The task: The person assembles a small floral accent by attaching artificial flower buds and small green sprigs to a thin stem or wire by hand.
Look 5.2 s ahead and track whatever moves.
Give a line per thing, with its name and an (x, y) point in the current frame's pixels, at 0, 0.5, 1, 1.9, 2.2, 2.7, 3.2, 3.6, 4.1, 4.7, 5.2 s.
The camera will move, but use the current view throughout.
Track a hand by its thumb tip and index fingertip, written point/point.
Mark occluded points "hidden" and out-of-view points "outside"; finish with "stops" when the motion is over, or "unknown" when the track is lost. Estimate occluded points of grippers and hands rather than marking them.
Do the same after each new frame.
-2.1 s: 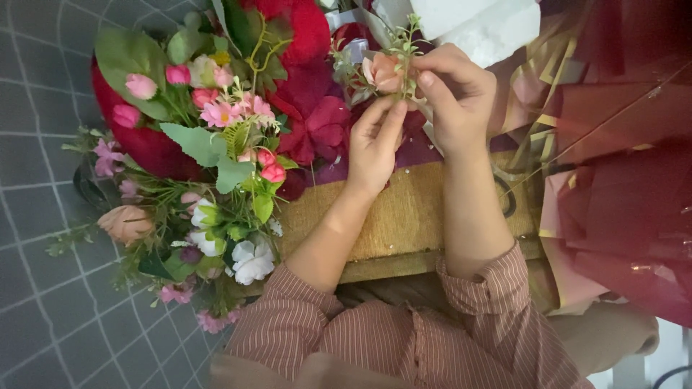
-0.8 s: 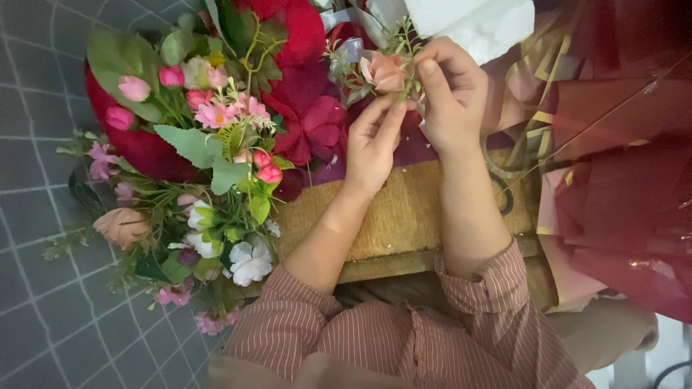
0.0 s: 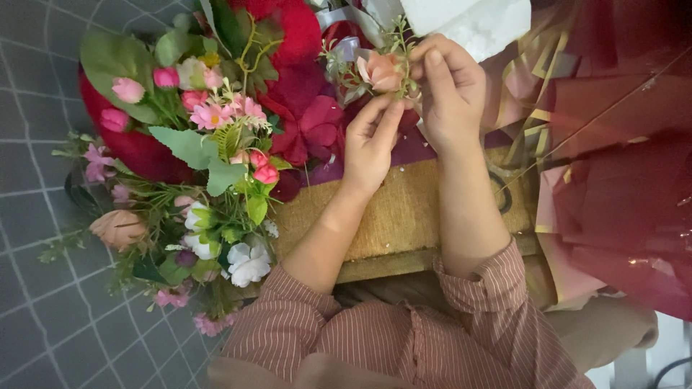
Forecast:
right hand: (430, 54)/(411, 59) (437, 67)/(411, 54) (428, 67)/(447, 60) (420, 69)/(430, 55) (405, 70)/(426, 61) (409, 66)/(436, 70) (422, 59)/(444, 71) (433, 55)/(453, 67) (440, 63)/(451, 55) (437, 76)/(451, 56) (424, 70)/(425, 64)

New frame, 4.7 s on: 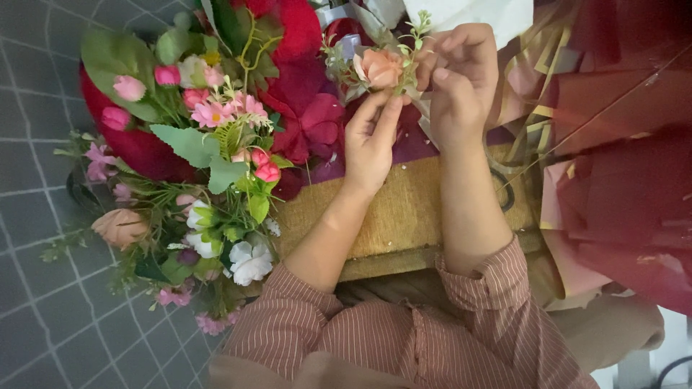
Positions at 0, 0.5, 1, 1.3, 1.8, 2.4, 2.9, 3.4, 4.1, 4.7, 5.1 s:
right hand: (436, 71)/(450, 52) (423, 66)/(423, 59) (422, 65)/(415, 55) (418, 65)/(412, 57) (407, 66)/(411, 61) (399, 64)/(398, 48) (396, 64)/(398, 58) (402, 63)/(407, 62) (421, 52)/(405, 58) (423, 64)/(411, 60) (420, 58)/(409, 57)

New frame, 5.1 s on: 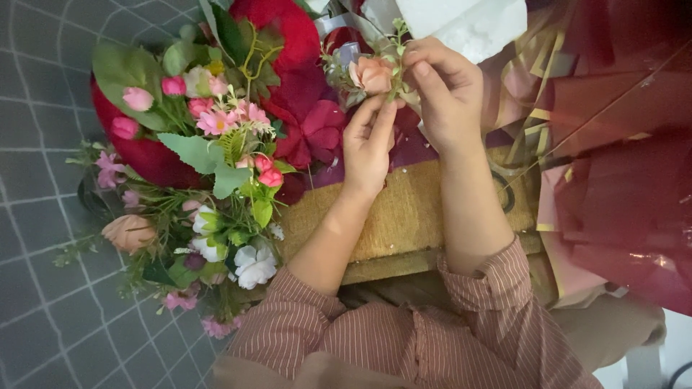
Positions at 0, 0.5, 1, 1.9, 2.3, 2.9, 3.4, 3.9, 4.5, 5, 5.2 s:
right hand: (417, 65)/(406, 64) (410, 67)/(409, 66) (402, 79)/(408, 70) (420, 65)/(433, 52) (421, 67)/(433, 54) (414, 73)/(426, 63) (415, 65)/(435, 61) (409, 71)/(438, 63) (404, 78)/(443, 66) (417, 60)/(441, 67) (420, 56)/(443, 62)

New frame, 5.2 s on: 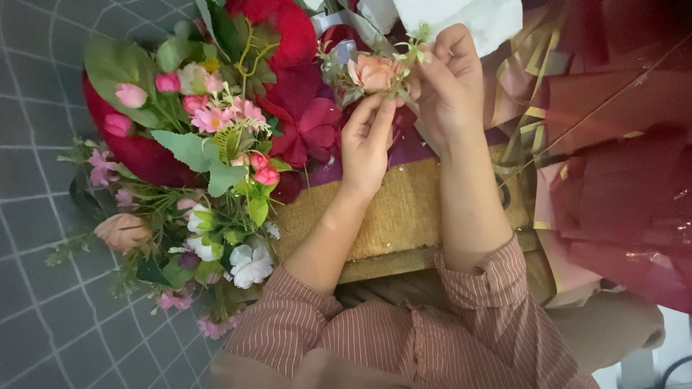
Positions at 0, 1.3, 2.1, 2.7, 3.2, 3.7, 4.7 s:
right hand: (417, 53)/(440, 59) (420, 75)/(434, 56) (408, 72)/(430, 54) (414, 67)/(445, 53) (401, 77)/(440, 59) (401, 76)/(440, 59) (407, 71)/(426, 58)

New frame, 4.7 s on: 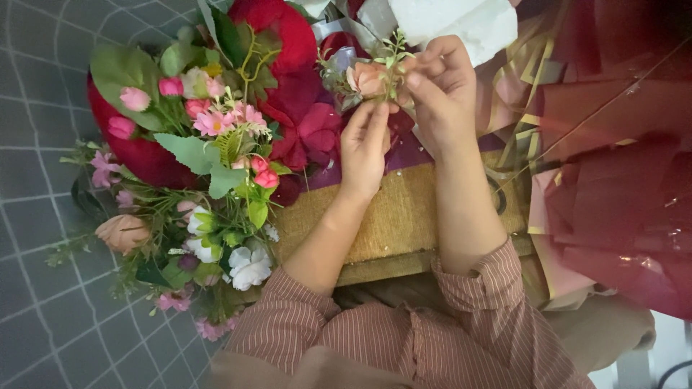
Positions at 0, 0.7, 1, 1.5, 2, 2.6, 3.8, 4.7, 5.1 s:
peach artificial flower stem with green sprigs: (379, 79) (379, 80) (380, 80) (384, 81) (382, 81) (379, 82) (387, 83) (384, 96) (372, 98)
left hand: (382, 108)/(396, 111) (385, 108)/(397, 108) (386, 109)/(397, 112) (389, 110)/(401, 112) (386, 110)/(397, 110) (384, 111)/(396, 112) (389, 111)/(399, 108) (385, 116)/(372, 94) (360, 107)/(361, 90)
right hand: (406, 76)/(425, 64) (396, 78)/(427, 66) (403, 72)/(439, 72) (419, 63)/(445, 75) (428, 68)/(441, 58) (410, 75)/(421, 56) (411, 83)/(438, 75) (400, 90)/(425, 87) (378, 97)/(398, 88)

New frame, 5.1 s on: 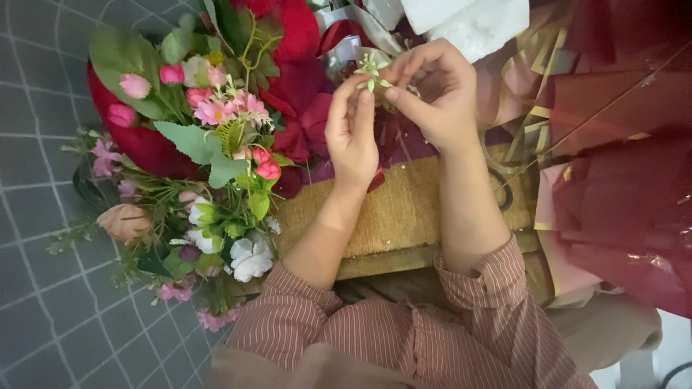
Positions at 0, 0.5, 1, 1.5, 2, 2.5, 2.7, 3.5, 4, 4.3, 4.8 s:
right hand: (385, 85)/(407, 75) (388, 81)/(405, 72) (390, 75)/(407, 69) (384, 74)/(402, 82) (386, 72)/(412, 69) (377, 83)/(405, 73) (373, 85)/(402, 74) (393, 71)/(408, 70) (397, 78)/(405, 70) (387, 80)/(403, 72) (374, 90)/(394, 76)

